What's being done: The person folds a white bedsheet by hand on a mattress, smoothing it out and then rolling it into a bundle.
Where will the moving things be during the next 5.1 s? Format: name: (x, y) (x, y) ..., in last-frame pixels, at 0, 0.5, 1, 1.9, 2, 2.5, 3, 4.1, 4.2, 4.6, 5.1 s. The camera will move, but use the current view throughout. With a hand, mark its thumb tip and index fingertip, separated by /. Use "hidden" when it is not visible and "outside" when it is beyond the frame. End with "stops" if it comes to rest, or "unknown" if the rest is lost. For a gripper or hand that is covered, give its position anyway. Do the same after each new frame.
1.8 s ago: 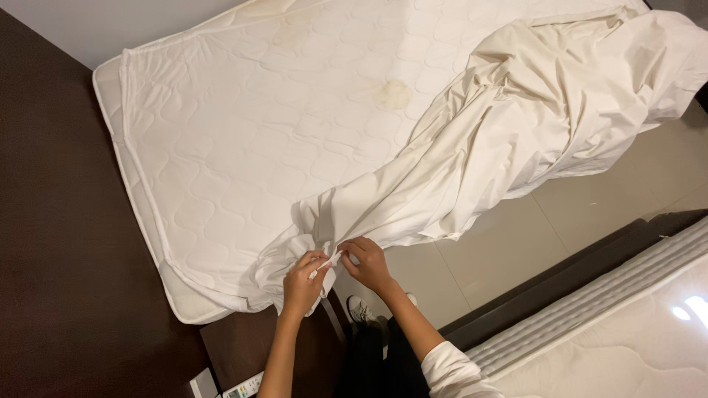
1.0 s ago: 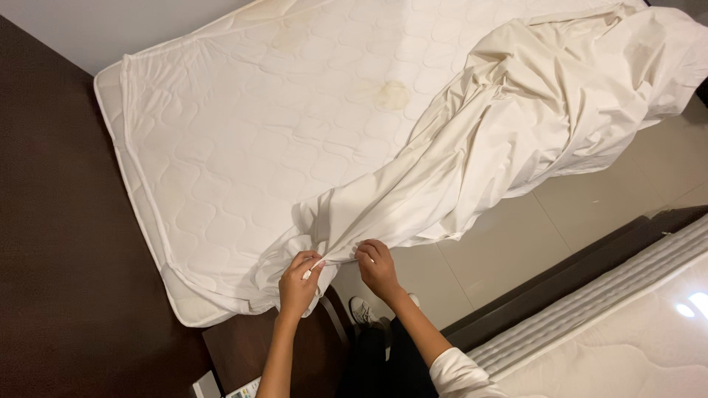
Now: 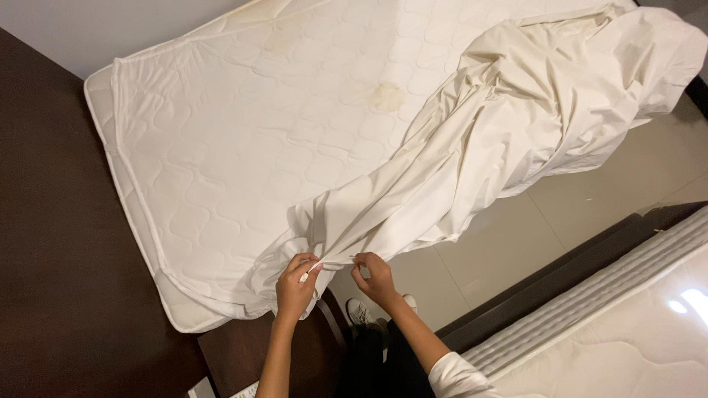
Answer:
left hand: (319, 264)/(322, 263) (318, 266)/(321, 267) (308, 247)/(318, 242) (336, 253)/(328, 261) (334, 252)/(327, 255) (324, 257)/(330, 250) (328, 266)/(331, 258) (314, 254)/(315, 251) (318, 248)/(323, 241) (371, 260)/(366, 230) (361, 248)/(362, 246)
right hand: (356, 263)/(353, 261) (360, 237)/(352, 230) (352, 259)/(350, 259) (367, 248)/(364, 242) (369, 249)/(367, 244) (367, 248)/(362, 245) (372, 227)/(373, 210) (382, 234)/(379, 235) (384, 238)/(377, 241) (364, 244)/(360, 242) (376, 250)/(388, 241)

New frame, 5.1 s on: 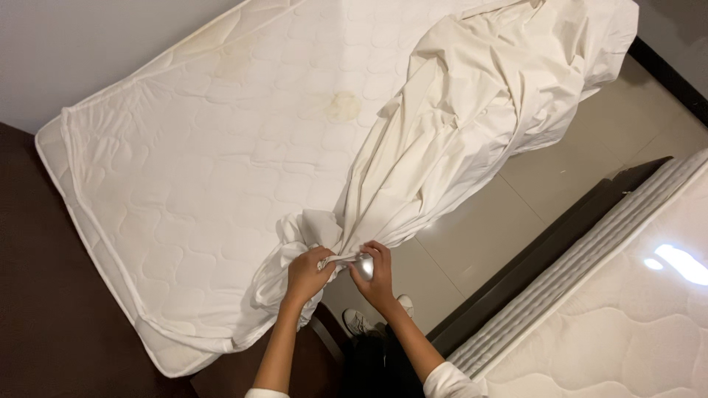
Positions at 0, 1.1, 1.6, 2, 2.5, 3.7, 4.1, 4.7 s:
left hand: (334, 262)/(336, 259) (316, 269)/(318, 264) (315, 271)/(316, 266) (316, 271)/(317, 267) (317, 272)/(318, 268) (306, 262)/(308, 254) (354, 271)/(347, 244) (324, 267)/(323, 263)
right hand: (350, 261)/(360, 250) (351, 262)/(356, 262) (348, 260)/(349, 258) (341, 268)/(343, 264) (348, 254)/(349, 249) (362, 251)/(360, 251) (346, 260)/(350, 254) (363, 250)/(365, 245)

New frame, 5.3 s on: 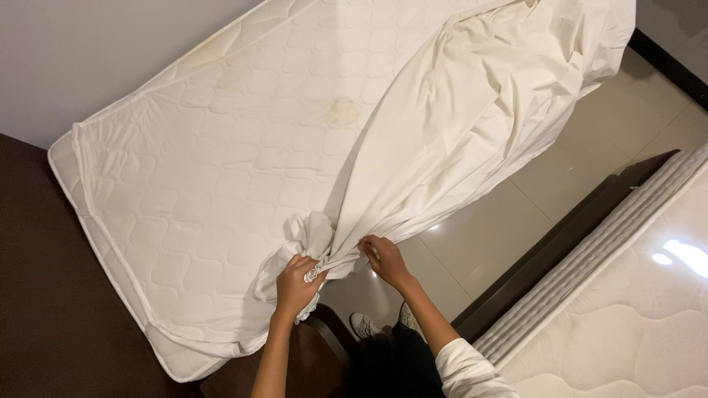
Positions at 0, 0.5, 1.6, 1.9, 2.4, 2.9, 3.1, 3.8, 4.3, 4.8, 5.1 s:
white bedsheet: (447, 130) (447, 132) (453, 133) (456, 136) (463, 130) (465, 123) (467, 122) (476, 124) stops
left hand: (325, 272)/(322, 268) (326, 266)/(323, 269) (327, 271)/(324, 260) (357, 273)/(360, 252) (360, 269)/(361, 261) (364, 262)/(358, 259) (362, 263)/(359, 259) (365, 268)/(362, 264) (365, 265)/(360, 262) (365, 264)/(360, 262) (356, 259)/(352, 257)
right hand: (363, 247)/(361, 245) (359, 257)/(356, 254) (373, 260)/(368, 259) (359, 258)/(359, 259) (392, 249)/(389, 245) (385, 257)/(386, 255) (389, 250)/(388, 248) (388, 241)/(385, 243) (393, 251)/(389, 247) (393, 233)/(385, 217) (397, 225)/(393, 223)

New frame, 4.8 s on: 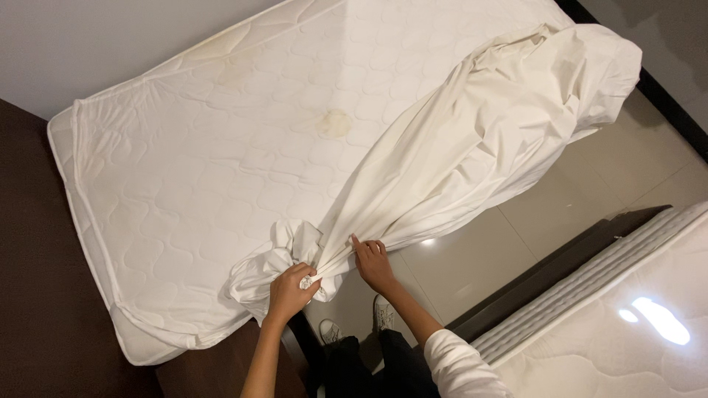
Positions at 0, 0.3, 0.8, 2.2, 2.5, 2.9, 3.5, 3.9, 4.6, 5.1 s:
white bedsheet: (449, 157) (449, 157) (455, 161) (465, 153) (464, 153) (458, 152) stops
left hand: (318, 281)/(314, 279) (311, 275)/(307, 272) (319, 262)/(316, 255) (362, 262)/(356, 266) (357, 259)/(352, 262) (351, 262)/(348, 259) (321, 237)/(318, 228) (320, 251)/(324, 237) (373, 240)/(366, 238) (366, 255)/(364, 254)
right hand: (357, 252)/(350, 236) (362, 246)/(358, 243) (370, 254)/(362, 252) (387, 257)/(390, 255) (387, 247)/(389, 245) (378, 237)/(379, 237) (373, 211)/(370, 209) (381, 228)/(376, 226) (368, 236)/(369, 234) (395, 238)/(391, 225)

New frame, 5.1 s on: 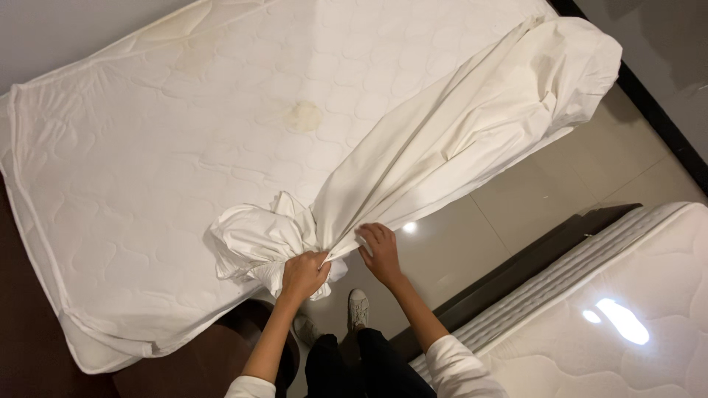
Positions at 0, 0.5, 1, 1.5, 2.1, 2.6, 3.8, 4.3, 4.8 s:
white bedsheet: (426, 153) (423, 152) (418, 150) (383, 160) (376, 173) (333, 177) (261, 203) (273, 204) (284, 202)
left hand: (328, 264)/(327, 261) (322, 267)/(324, 248) (295, 249)/(297, 233) (256, 235)/(255, 229) (284, 261)/(274, 252) (220, 239)/(189, 237) (131, 220)/(116, 192) (145, 214)/(141, 211) (201, 201)/(205, 195)
right hand: (361, 244)/(356, 231) (361, 244)/(357, 241) (357, 215)/(355, 216) (317, 213)/(310, 211) (319, 250)/(309, 243) (249, 227)/(246, 217) (196, 213)/(203, 189) (205, 196)/(204, 186) (222, 185)/(219, 180)

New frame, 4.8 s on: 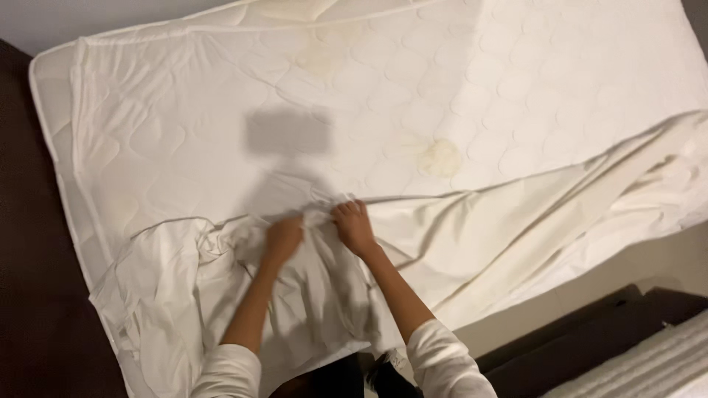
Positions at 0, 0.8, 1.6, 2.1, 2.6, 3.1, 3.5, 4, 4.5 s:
white bedsheet: (404, 256) (425, 240) (443, 237) (437, 238) (449, 248) (448, 254) (498, 264) (541, 259) (613, 233)
left hand: (299, 230)/(301, 221) (319, 210)/(317, 190) (382, 304)/(388, 300) (391, 327)/(391, 325) (406, 319)/(407, 314) (402, 311)/(396, 315) (516, 322)/(517, 335) (574, 309)/(569, 306) (680, 239)/(652, 216)
right hand: (335, 222)/(333, 215) (406, 186)/(400, 181) (441, 307)/(447, 315) (454, 312)/(464, 316) (476, 315)/(475, 327) (511, 289)/(503, 296) (538, 335)/(530, 331) outside outside

